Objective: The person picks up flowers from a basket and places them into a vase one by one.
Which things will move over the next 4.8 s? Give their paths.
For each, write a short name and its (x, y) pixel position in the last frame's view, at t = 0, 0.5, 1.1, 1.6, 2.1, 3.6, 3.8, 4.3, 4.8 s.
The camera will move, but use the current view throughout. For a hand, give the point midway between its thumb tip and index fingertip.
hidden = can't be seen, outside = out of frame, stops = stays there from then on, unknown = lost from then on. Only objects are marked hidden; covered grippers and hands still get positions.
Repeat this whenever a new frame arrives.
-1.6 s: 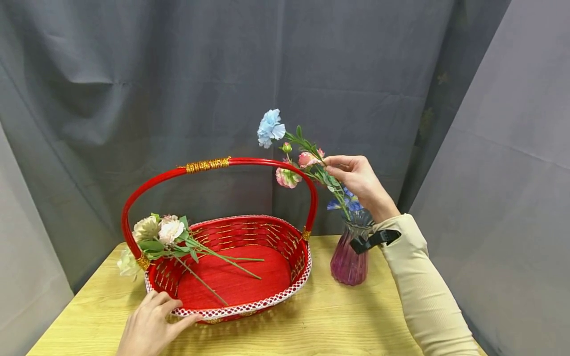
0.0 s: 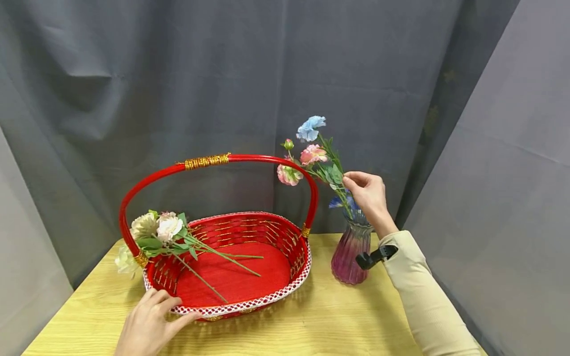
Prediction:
light blue carnation: (325, 144) (351, 163) (350, 171) (347, 178) stops
right hand: (350, 177) (362, 195) (363, 201) (361, 197) (343, 203) (273, 228) (262, 231) (243, 241) (226, 246)

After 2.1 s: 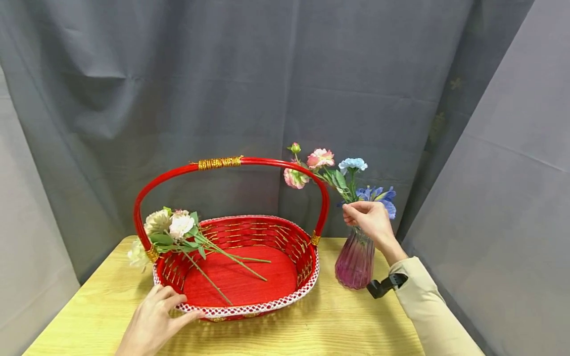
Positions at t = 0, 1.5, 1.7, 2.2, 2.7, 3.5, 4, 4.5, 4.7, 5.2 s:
beige chrysanthemum with one leaf: (164, 233) (164, 233) (164, 233) (164, 233) (164, 233) (164, 233) (164, 233) (171, 219) (176, 215) (197, 198)
right hand: (349, 207) (279, 229) (269, 232) (250, 242) (233, 247) (216, 258) (208, 264) (213, 257) (217, 251) (229, 238)

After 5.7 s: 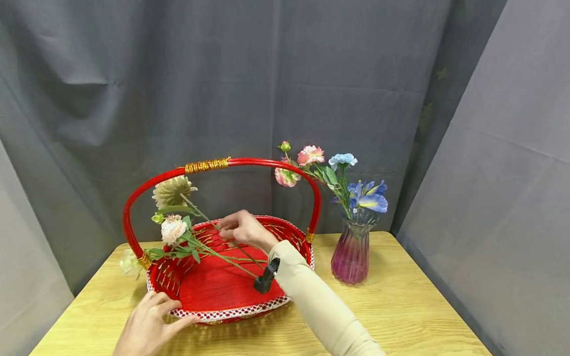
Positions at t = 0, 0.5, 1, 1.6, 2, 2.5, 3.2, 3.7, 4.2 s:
beige chrysanthemum with one leaf: (187, 201) (190, 202) (203, 203) (217, 205) (234, 205) (262, 195) (296, 168) (298, 150) (301, 138)
right hand: (228, 231) (236, 231) (251, 233) (264, 231) (277, 235) (299, 225) (330, 199) (333, 183) (335, 172)

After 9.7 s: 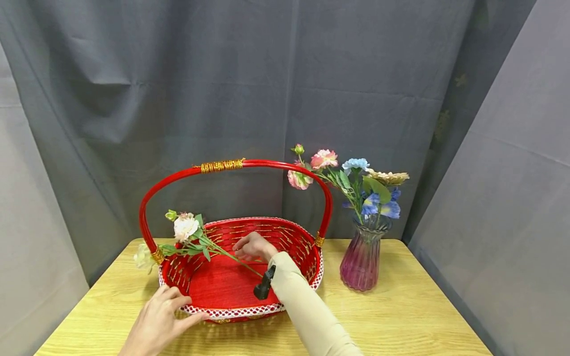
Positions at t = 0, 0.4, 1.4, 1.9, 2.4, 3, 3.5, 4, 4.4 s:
pale pink rose sprig with bud: (200, 238) (200, 238) (203, 221) (198, 221) (207, 225) (224, 225) (239, 219) (254, 221) (268, 216)
right hand: (245, 249) (242, 254) (241, 243) (245, 237) (257, 234) (273, 241) (286, 241) (297, 243) (309, 242)

